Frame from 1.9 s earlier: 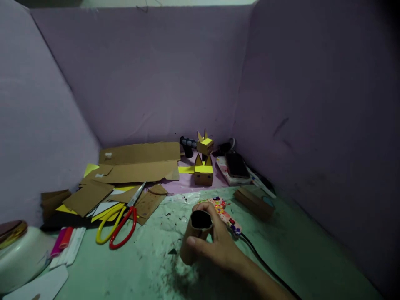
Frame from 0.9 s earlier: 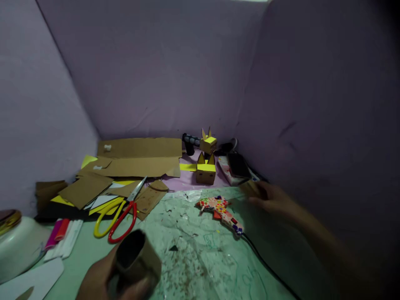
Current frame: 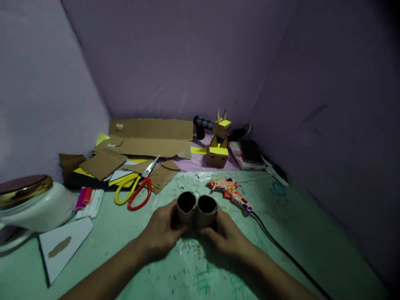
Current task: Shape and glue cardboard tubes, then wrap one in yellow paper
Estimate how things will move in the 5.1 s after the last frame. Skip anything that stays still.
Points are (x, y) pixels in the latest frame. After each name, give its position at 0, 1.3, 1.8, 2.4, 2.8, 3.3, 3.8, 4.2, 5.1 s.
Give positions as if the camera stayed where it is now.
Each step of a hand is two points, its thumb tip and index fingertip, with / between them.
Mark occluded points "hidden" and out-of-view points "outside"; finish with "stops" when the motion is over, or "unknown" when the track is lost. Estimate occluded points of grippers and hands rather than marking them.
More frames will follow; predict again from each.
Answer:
brown cardboard tube: (186, 209) (140, 216) (140, 215) (172, 198) (175, 202) (170, 203) (169, 205) (168, 211) (171, 206)
brown cardboard tube: (206, 212) (158, 215) (158, 214) (188, 200) (193, 200) (189, 202) (189, 205) (189, 209) (208, 192)
left hand: (187, 224)/(185, 218) (144, 232)/(145, 229) (143, 231)/(145, 226) (179, 209)/(173, 213) (179, 210)/(180, 209) (184, 223)/(185, 202) (180, 225)/(180, 213) (183, 224)/(181, 215) (179, 223)/(179, 213)
right hand: (202, 228)/(198, 212) (159, 231)/(153, 219) (161, 232)/(152, 215) (186, 210)/(173, 205) (189, 214)/(176, 206) (186, 227)/(177, 200) (188, 226)/(180, 200) (193, 228)/(185, 216) (204, 208)/(200, 190)

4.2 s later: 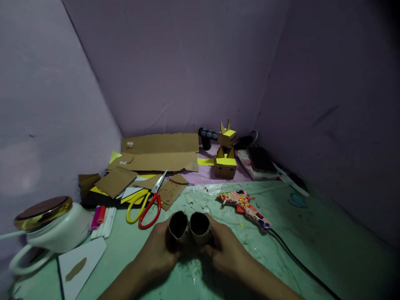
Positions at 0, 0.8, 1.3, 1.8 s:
brown cardboard tube: (200, 229) (218, 210) (265, 184) (263, 191)
left hand: (195, 246)/(192, 236) (191, 244)/(190, 233) (190, 236)/(188, 232) (188, 236)/(183, 231)
right hand: (206, 250)/(196, 236) (216, 228)/(211, 207) (260, 197)/(256, 182) (253, 205)/(253, 191)

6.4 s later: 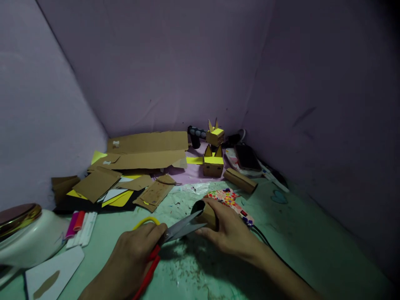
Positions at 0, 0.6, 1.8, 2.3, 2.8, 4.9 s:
left hand: (153, 243)/(168, 234) (150, 242)/(165, 233) (153, 241)/(166, 234) (159, 242)/(172, 231) (154, 248)/(166, 251) unknown
right hand: (196, 231)/(196, 211) (197, 236)/(196, 219) (197, 231)/(195, 214) (201, 226)/(199, 211) (202, 224)/(201, 207) (205, 236)/(198, 223)

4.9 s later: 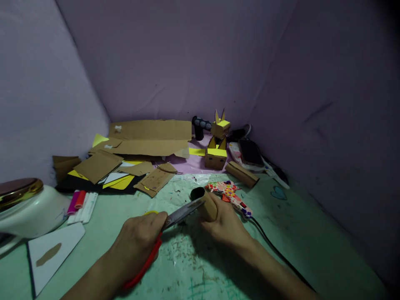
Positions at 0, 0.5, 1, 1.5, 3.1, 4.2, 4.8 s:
right hand: (204, 222)/(198, 209) (203, 215)/(201, 201) (202, 227)/(201, 216) (204, 221)/(201, 209) (200, 222)/(199, 212) (200, 229)/(199, 217) (204, 223)/(201, 214)

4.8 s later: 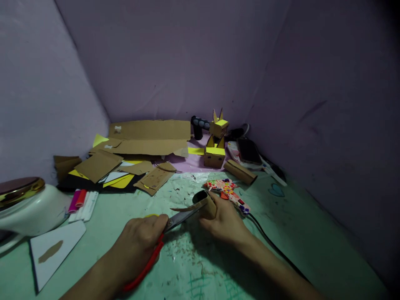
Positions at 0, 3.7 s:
brown cardboard tube: (205, 205) (201, 216)
scissors with red and yellow handles: (164, 226) (174, 227)
left hand: (153, 232)/(163, 235) (162, 232)/(172, 233)
right hand: (203, 220)/(199, 211) (196, 227)/(198, 217)

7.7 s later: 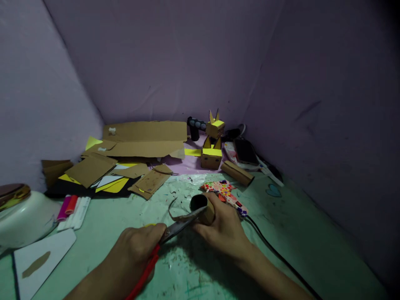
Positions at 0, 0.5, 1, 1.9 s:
brown cardboard tube: (202, 209) (204, 213) (209, 206) (193, 226)
right hand: (193, 224)/(196, 208) (200, 227)/(200, 217) (203, 219)/(202, 204) (178, 259)/(180, 211)

